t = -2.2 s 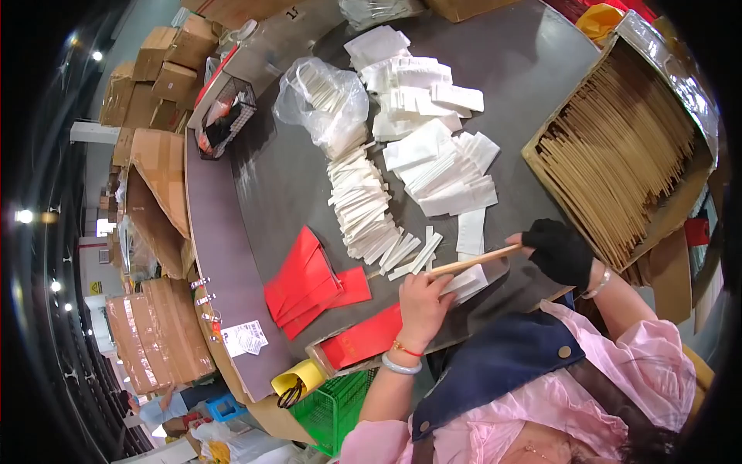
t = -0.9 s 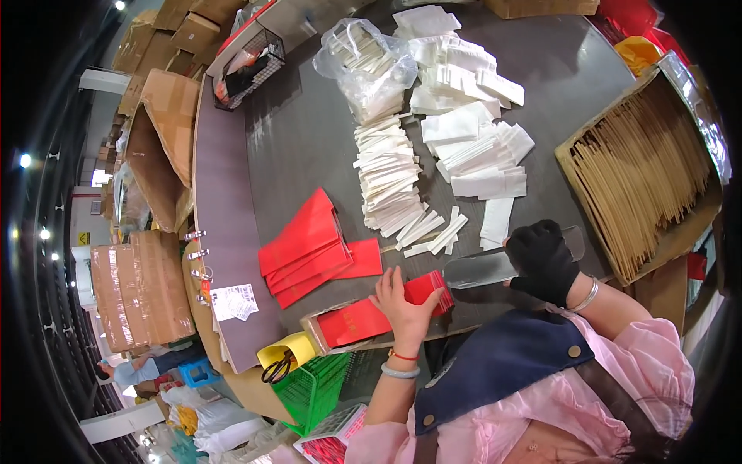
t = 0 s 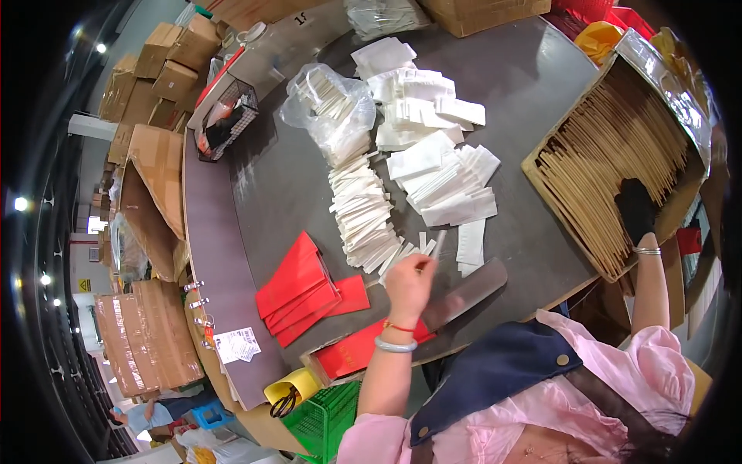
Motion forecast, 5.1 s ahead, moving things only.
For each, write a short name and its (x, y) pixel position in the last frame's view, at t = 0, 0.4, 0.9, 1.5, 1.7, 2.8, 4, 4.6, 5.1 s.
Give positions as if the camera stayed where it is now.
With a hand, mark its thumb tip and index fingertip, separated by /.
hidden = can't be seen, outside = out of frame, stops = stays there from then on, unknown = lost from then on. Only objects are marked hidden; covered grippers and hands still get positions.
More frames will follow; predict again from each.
pair of wooden chopsticks: hidden hidden (484, 256) (468, 287) hidden hidden hidden hidden hidden
pair of wooden chopsticks: hidden hidden hidden hidden hidden hidden hidden (622, 141) (464, 267)
folded white napkin: (468, 268) (457, 244) (464, 295) (454, 299) hidden hidden hidden hidden hidden
folded white napkin: (471, 241) (471, 241) (471, 241) (471, 241) (471, 241) (471, 241) (442, 258) (467, 259) (466, 298)
paper-wrapped toothpick: (438, 245) (446, 265) (454, 288) hidden hidden hidden hidden hidden hidden
red paper sleeve: (357, 348) (357, 348) (357, 348) (369, 347) (372, 342) (286, 280) hidden hidden hidden
left hand: (433, 261)/(428, 261) (447, 262)/(437, 252) (451, 310)/(444, 293) (448, 325)/(432, 295) (449, 317)/(439, 285) (427, 320)/(381, 301) (438, 278)/(423, 272) (436, 275)/(426, 269) (444, 314)/(438, 299)
right hand: (619, 191)/(621, 179) (618, 190)/(620, 179) (535, 248)/(528, 240) (489, 277)/(487, 270) (458, 316)/(449, 293) (479, 314)/(469, 280) (615, 196)/(616, 184) (627, 187)/(629, 173) (514, 264)/(505, 256)

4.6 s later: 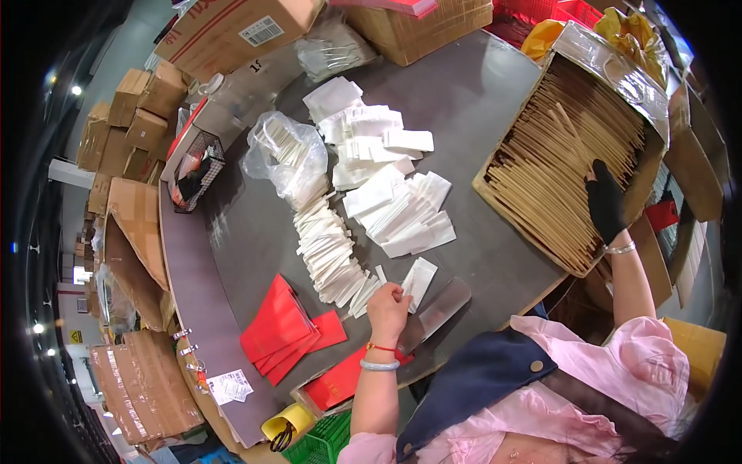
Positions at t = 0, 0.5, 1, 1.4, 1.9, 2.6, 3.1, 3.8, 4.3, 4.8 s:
curved metal loading guide: (431, 318) (431, 318) (431, 318) (440, 310) (457, 299) (429, 321) (429, 321) (429, 321) (429, 321) (453, 293)
pair of wooden chopsticks: (575, 137) (432, 288) (436, 310) hidden hidden hidden hidden hidden hidden hidden
folded white napkin: (417, 282) (427, 316) (426, 321) hidden hidden hidden hidden hidden hidden hidden
folded white napkin: hidden (415, 279) (415, 279) (415, 279) (415, 279) (415, 279) (418, 277) (428, 317) hidden hidden
red paper sleeve: (341, 379) (341, 379) (354, 373) (351, 374) (280, 350) hidden hidden hidden hidden hidden
red paper sleeve: hidden hidden hidden hidden (341, 380) (341, 380) (341, 380) (345, 377) (351, 372) (276, 344)
left hand: (408, 298)/(398, 294) (419, 335)/(411, 321) (425, 343)/(403, 318) (410, 347)/(411, 328) (402, 341)/(359, 330) (374, 306)/(370, 305) (411, 290)/(400, 284) (415, 353)/(394, 327) (418, 340)/(409, 313) (391, 341)/(356, 328)
right hand: (587, 180)/(587, 166) (480, 278)/(470, 271) (456, 292)/(455, 290) (453, 323)/(436, 296) (460, 321)/(447, 290) (555, 199)/(556, 182) (581, 190)/(581, 169) (483, 288)/(473, 284) (430, 335)/(418, 313) (463, 311)/(453, 277)

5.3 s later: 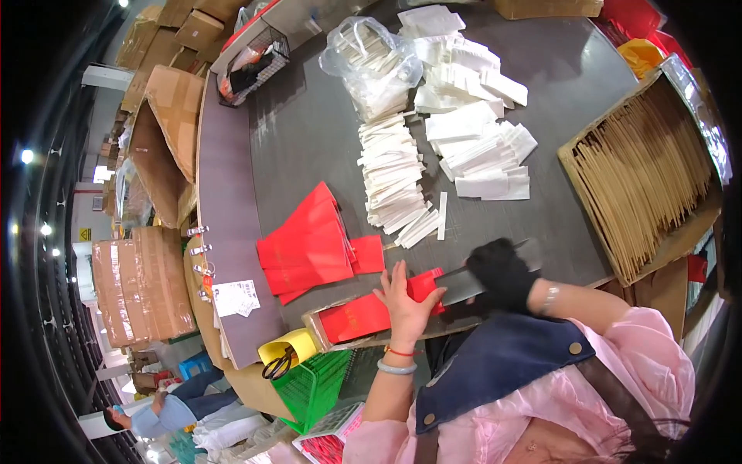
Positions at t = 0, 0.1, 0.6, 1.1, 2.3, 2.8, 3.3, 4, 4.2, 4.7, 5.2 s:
curved metal loading guide: (466, 283) (459, 283) (513, 254) (513, 254) (513, 254) (513, 254) (513, 254) (502, 264) (490, 273) (452, 285) (491, 269)
pair of wooden chopsticks: hidden hidden hidden hidden (517, 220) (483, 270) hidden hidden hidden hidden hidden
folded white napkin: hidden hidden (486, 189) (485, 195) (478, 270) (471, 274) hidden hidden hidden hidden hidden
folded white napkin: hidden hidden hidden hidden hidden hidden hidden (501, 189) (501, 189) (501, 189) (485, 227)
red paper sleeve: (366, 316) (366, 316) (366, 316) (366, 316) (366, 316) (371, 318) (379, 312) (302, 255) hidden hidden hidden
left hand: (440, 289)/(401, 264) (439, 279)/(410, 255) (435, 229)/(432, 229) (455, 202)/(456, 199) (460, 285)/(463, 282) (445, 306)/(431, 275) (459, 289)/(455, 257) (441, 291)/(397, 269) (440, 292)/(397, 269) (431, 284)/(404, 260) (416, 247)/(413, 244)
right hand: (473, 305)/(468, 267) (466, 301)/(460, 264) (638, 206)/(645, 193) (631, 207)/(634, 201) (549, 234)/(546, 227) (530, 257)/(522, 249) (473, 286)/(472, 261) (510, 284)/(504, 249) (504, 290)/(498, 255) (464, 293)/(454, 256) (504, 237)/(500, 210)

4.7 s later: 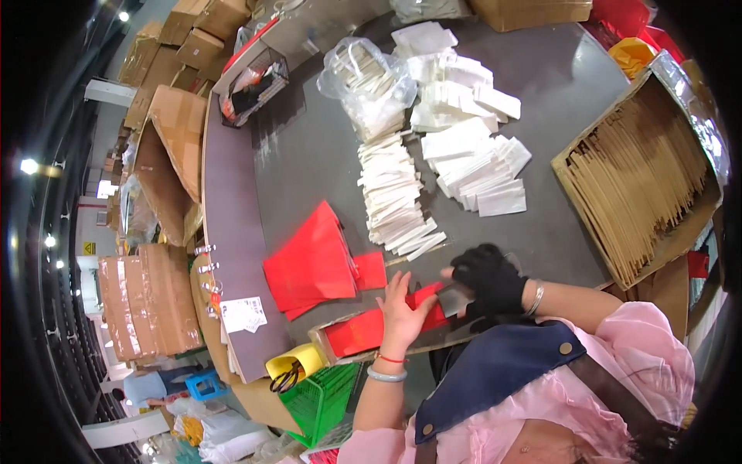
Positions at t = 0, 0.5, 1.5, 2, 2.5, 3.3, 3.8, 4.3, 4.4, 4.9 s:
curved metal loading guide: (454, 297) (492, 280) (492, 280) (492, 280) (477, 285) (470, 290) (489, 281) stops
pair of wooden chopsticks: hidden hidden hidden hidden hidden hidden hidden hidden (630, 147) (490, 278)
folded white napkin: hidden hidden (480, 284) (466, 291) hidden hidden hidden hidden hidden hidden
folded white napkin: (502, 201) (486, 239) (485, 236) (485, 236) (485, 236) (485, 236) (485, 236) (483, 238) (482, 271) (476, 281)
paper-wrapped toothpick: hidden hidden hidden hidden hidden (422, 242) (441, 243) hidden hidden hidden
red paper sleeve: (366, 329) (366, 329) (366, 329) (380, 329) (381, 329) (307, 260) hidden hidden hidden hidden
left hand: (435, 296)/(408, 273) (419, 260)/(416, 257) (464, 299)/(458, 284) (458, 317)/(446, 285) (459, 306)/(464, 284) (442, 301)/(402, 278) (434, 255)/(428, 254) (469, 256)/(462, 249) (467, 286)/(459, 279) (443, 320)/(431, 289)
right hand: (467, 304)/(456, 268) (505, 248)/(500, 221) (650, 218)/(652, 203) (511, 281)/(505, 272) (483, 297)/(475, 266) (480, 311)/(472, 275) (632, 210)/(637, 200) (633, 212)/(637, 204) (641, 199)/(640, 195) (533, 267)/(524, 260)

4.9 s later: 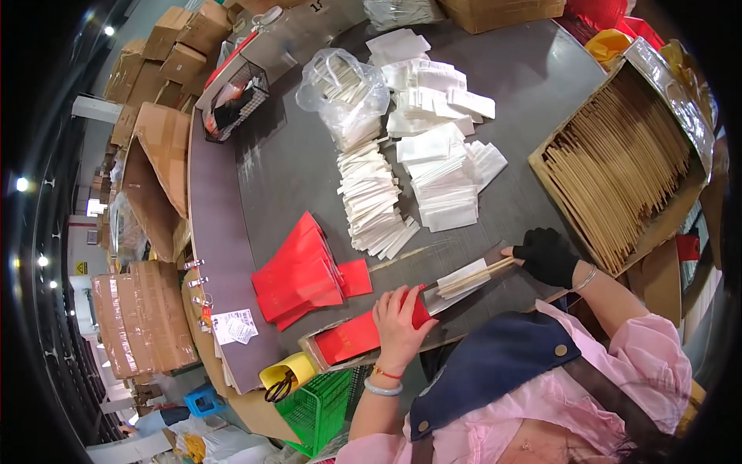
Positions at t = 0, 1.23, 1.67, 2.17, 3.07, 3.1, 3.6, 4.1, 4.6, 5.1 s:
curved metal loading guide: (478, 269) (484, 270) (445, 294) (491, 274) stops
pair of wooden chopsticks: hidden hidden hidden hidden hidden hidden hidden (517, 221) (499, 191) (475, 275)
folded white napkin: hidden hidden hidden hidden (453, 232) (453, 232) (453, 230) (451, 231) (450, 231) (458, 286)
red paper sleeve: (359, 333) (287, 217) stops
left hand: (431, 319)/(418, 290) (430, 301)/(387, 281) (418, 283)/(394, 263) (393, 254)/(391, 256) (441, 251)/(438, 244) (440, 252)/(437, 244) (439, 251)/(436, 236) (436, 249)/(432, 231) (439, 255)/(432, 246) (431, 316)/(416, 288)
right hand: (520, 262)/(510, 256) (493, 287)/(487, 253) (458, 303)/(445, 267) (628, 139)/(640, 121) (618, 214)/(623, 200) (616, 216)/(621, 202) (613, 215)/(620, 204) (540, 239)/(536, 234) (526, 238)/(520, 233) (520, 262)/(510, 255)

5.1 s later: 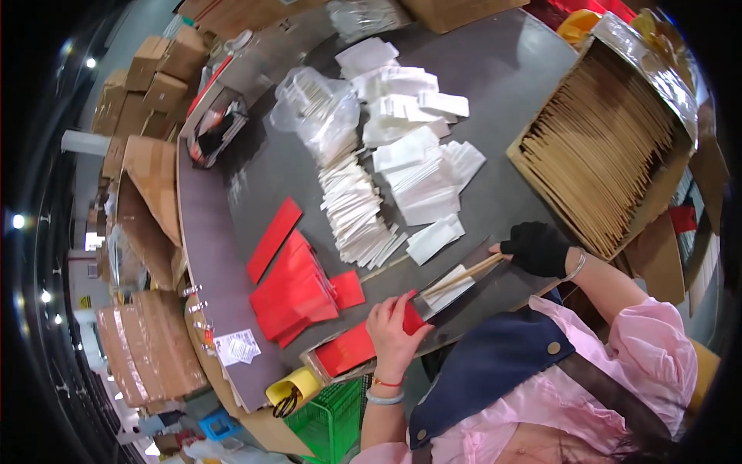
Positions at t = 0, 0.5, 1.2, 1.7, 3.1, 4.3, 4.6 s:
curved metal loading guide: (466, 269) (466, 269) (470, 271) (442, 295) (442, 295) (455, 282) (478, 261)
folded white napkin: (437, 240) (437, 240) (437, 240) (437, 240) (456, 280) hidden hidden
red paper sleeve: (355, 345) (363, 339) (289, 302) hidden hidden hidden hidden
red paper sleeve: hidden hidden (355, 346) (355, 346) (355, 346) (365, 341) (307, 327)
left hand: (424, 322)/(406, 296) (442, 307)/(430, 275) (421, 308)/(378, 295) (400, 271)/(383, 259) (435, 295)/(434, 282) (431, 315)/(436, 299) (410, 307)/(375, 292)
right hand: (508, 258)/(496, 252) (446, 304)/(436, 292) (485, 288)/(474, 255) (469, 278)/(459, 251) (516, 241)/(504, 233) (473, 294)/(458, 262) (487, 280)/(479, 244)

